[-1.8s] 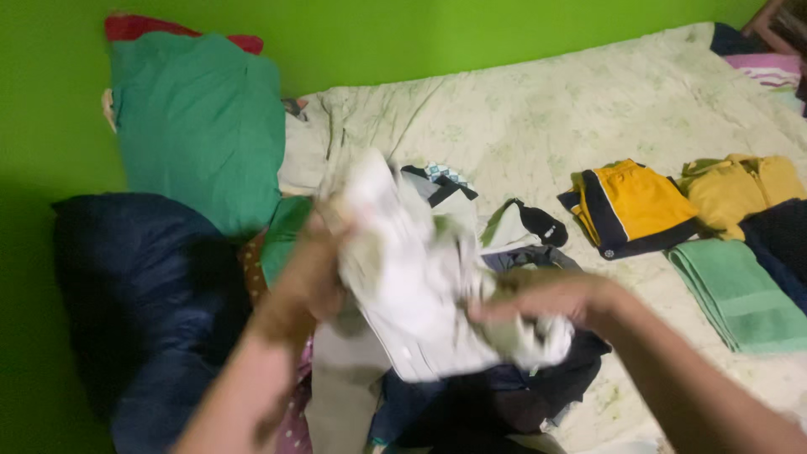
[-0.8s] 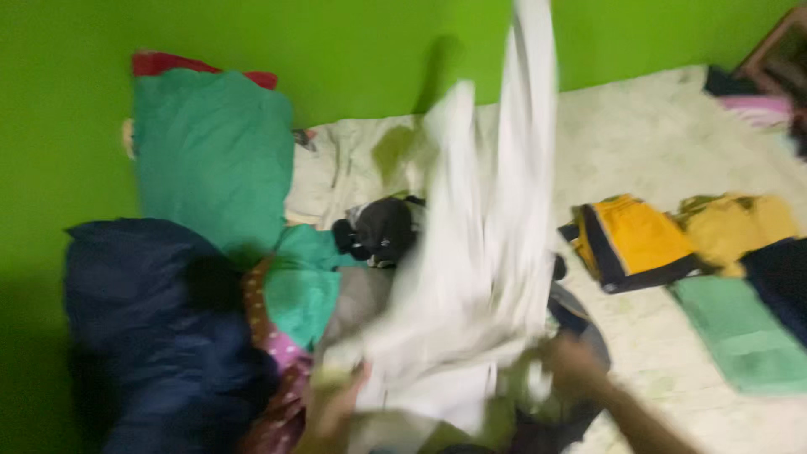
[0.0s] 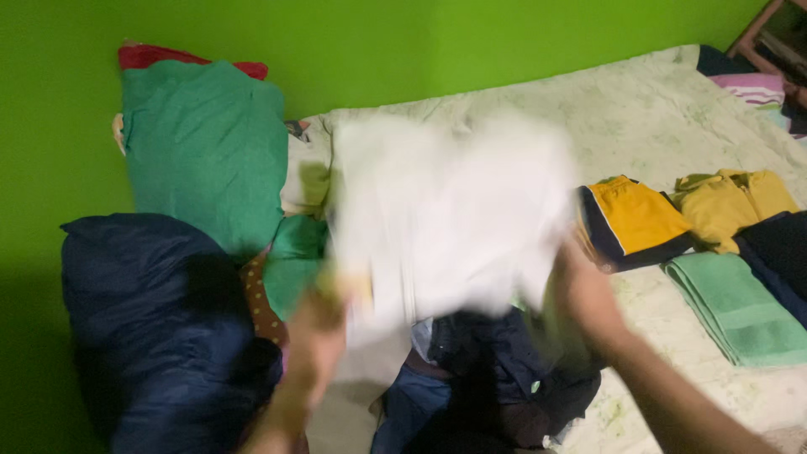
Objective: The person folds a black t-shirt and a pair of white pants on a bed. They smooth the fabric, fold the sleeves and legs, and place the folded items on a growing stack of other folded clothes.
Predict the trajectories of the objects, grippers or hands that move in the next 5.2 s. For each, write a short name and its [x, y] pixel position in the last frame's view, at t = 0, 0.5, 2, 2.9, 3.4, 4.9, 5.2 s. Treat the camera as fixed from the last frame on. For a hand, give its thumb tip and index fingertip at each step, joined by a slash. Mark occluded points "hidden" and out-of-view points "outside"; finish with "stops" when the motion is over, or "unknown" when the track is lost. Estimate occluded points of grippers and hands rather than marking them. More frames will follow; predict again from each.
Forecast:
white pants: [448, 221] [460, 339] [447, 288] [488, 334] [479, 317] [449, 296] [456, 295]
left hand: [344, 304]/[318, 297] [340, 341]/[319, 327] [396, 226]/[396, 220] [474, 320]/[461, 299] [496, 336]/[479, 316] [461, 340]/[463, 327] [474, 336]/[468, 330]
right hand: [579, 262]/[567, 248] [590, 335]/[570, 314] [455, 308]/[458, 305] [515, 276]/[528, 287] [506, 329]/[514, 319] [493, 328]/[490, 311] [508, 315]/[512, 313]

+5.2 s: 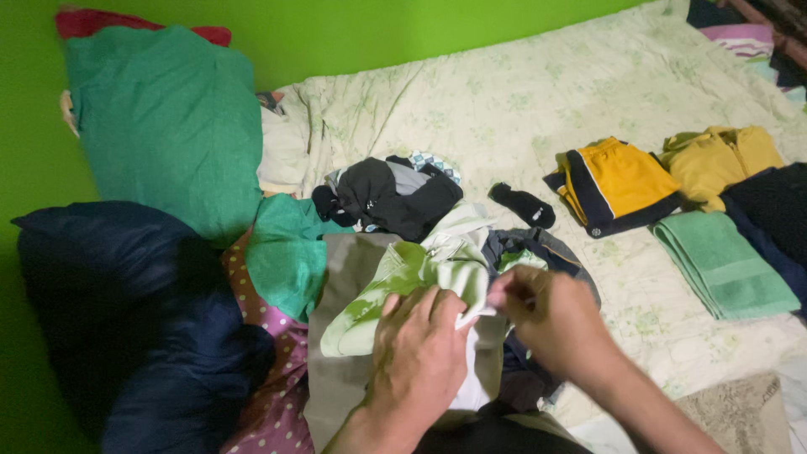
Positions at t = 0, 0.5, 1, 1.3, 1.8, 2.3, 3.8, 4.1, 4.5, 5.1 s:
white pants: [441, 280] [444, 282] [444, 270] [464, 302] [463, 308] [461, 315] [468, 316] [473, 319] stops
left hand: [461, 323]/[455, 316] [490, 339]/[482, 330] [481, 314]/[464, 283] [491, 303]/[463, 267] [484, 287]/[474, 271] [499, 290]/[487, 287] [491, 298]/[479, 285] [479, 294]/[475, 281] [474, 291]/[471, 273] [485, 288]/[489, 282]
right hand: [496, 297]/[500, 295] [524, 257]/[522, 251] [506, 272]/[509, 257] [505, 259]/[511, 248] [511, 275]/[518, 264] [516, 266]/[525, 251] [494, 282]/[506, 262] [494, 284]/[500, 268] [495, 275]/[494, 277] [501, 270]/[489, 271]

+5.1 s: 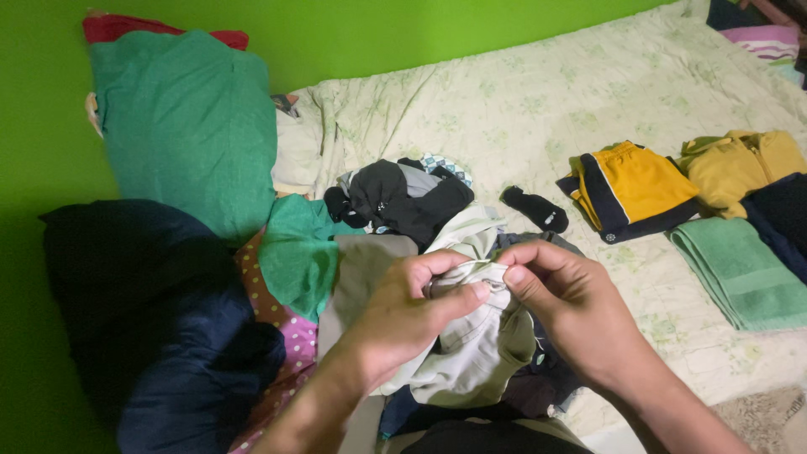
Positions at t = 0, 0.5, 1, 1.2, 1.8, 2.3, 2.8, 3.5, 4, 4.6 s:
white pants: [473, 328] [476, 328] [471, 329] [471, 329] [471, 329] [437, 296] [437, 308] [469, 231] [420, 223] [464, 121]
left hand: [488, 293]/[492, 287] [484, 303]/[473, 280] [486, 304]/[479, 286] [482, 304]/[472, 275] [418, 358]/[413, 306] [340, 259]/[320, 239] [300, 247]/[305, 231] [428, 137]/[419, 125] [378, 135]/[363, 117] [345, 71]/[384, 58]
right hand: [506, 275]/[493, 276] [504, 282]/[497, 283] [499, 290]/[496, 306] [502, 277]/[494, 293] [516, 311]/[521, 307] [554, 293]/[542, 247] [570, 278]/[585, 277] [485, 143]/[508, 121] [470, 251]/[460, 200] outside/[513, 9]

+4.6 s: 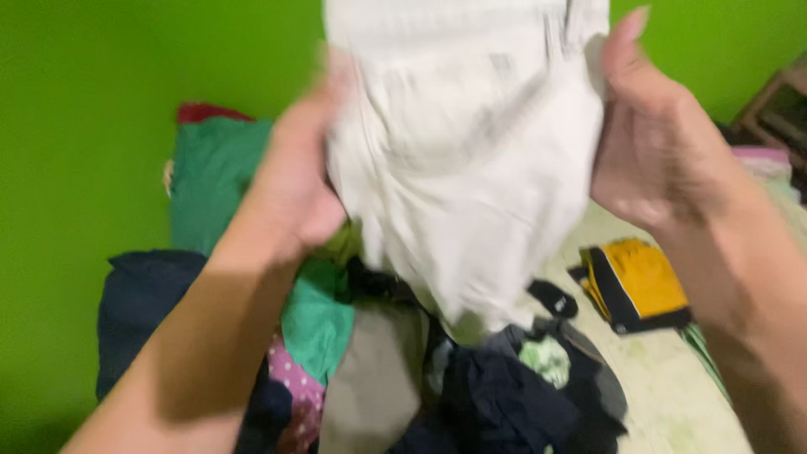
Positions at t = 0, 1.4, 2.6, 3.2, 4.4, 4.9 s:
white pants: [464, 158] [443, 283] [433, 227] [422, 184] [457, 220] [434, 253]
left hand: [374, 116]/[405, 109] [382, 263]/[347, 255] [349, 198]/[369, 193] [296, 82]/[345, 91] [365, 182]/[357, 152] [322, 183]/[310, 181]
right hand: [604, 54]/[502, 78] [498, 230]/[472, 231] [543, 198]/[509, 197] [571, 169]/[508, 164] [531, 139]/[497, 133] [520, 185]/[492, 183]

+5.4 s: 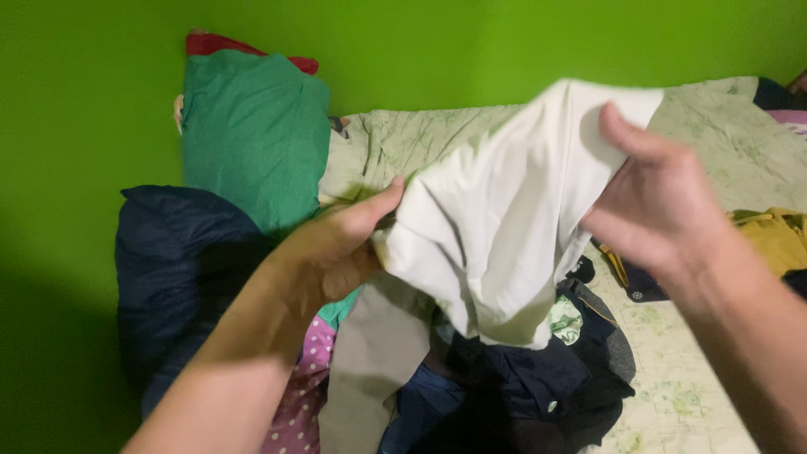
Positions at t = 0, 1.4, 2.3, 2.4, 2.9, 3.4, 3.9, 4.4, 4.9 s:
white pants: [511, 221] [505, 235] [537, 214] [539, 214] [556, 224] [552, 229] [538, 224] [534, 242] [507, 221]
left hand: [406, 176]/[436, 195] [450, 210]/[443, 222] [494, 207]/[477, 214] [495, 201]/[476, 212] [496, 189]/[478, 205] [475, 180]/[460, 200] [448, 162]/[449, 183] [458, 192]/[460, 207] [420, 115]/[422, 130]
right hand: [594, 110]/[560, 103] [562, 108]/[541, 125] [607, 100]/[577, 113] [611, 108]/[583, 124] [632, 125]/[603, 135] [635, 120]/[607, 136] [643, 126]/[618, 143] [643, 129]/[614, 143] [628, 143]/[599, 170]

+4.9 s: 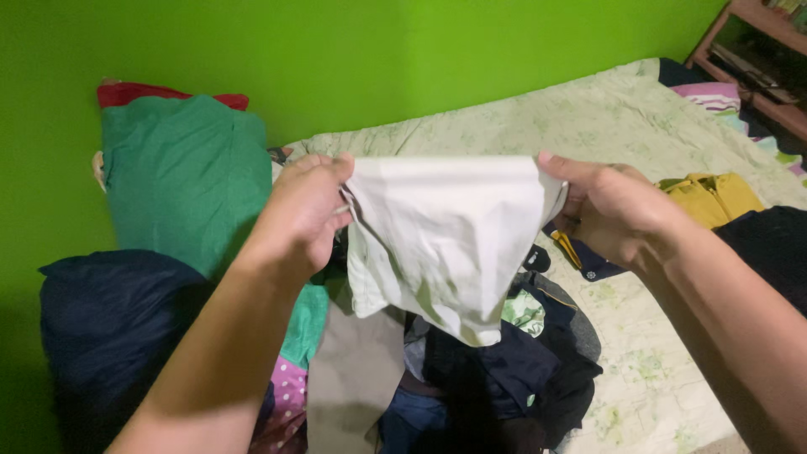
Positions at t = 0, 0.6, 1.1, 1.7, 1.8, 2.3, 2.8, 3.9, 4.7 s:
white pants: [448, 240] [440, 237] [460, 230] [443, 219] [428, 213] [430, 186] [445, 167] [458, 232] [377, 234]
left hand: [347, 151]/[354, 164] [349, 164]/[359, 172] [372, 186]/[398, 198] [351, 128]/[380, 135] [351, 103]/[375, 105] [346, 81]/[353, 57] [347, 63]/[331, 51] [539, 100]/[513, 91] [364, 57]/[382, 73]
right hand: [539, 154]/[522, 180] [519, 113]/[499, 126] [529, 107]/[505, 119] [554, 128]/[539, 146] [558, 109]/[542, 126] [563, 84]/[560, 69] [592, 60]/[594, 39] [518, 225]/[515, 186] [568, 321]/[574, 336]

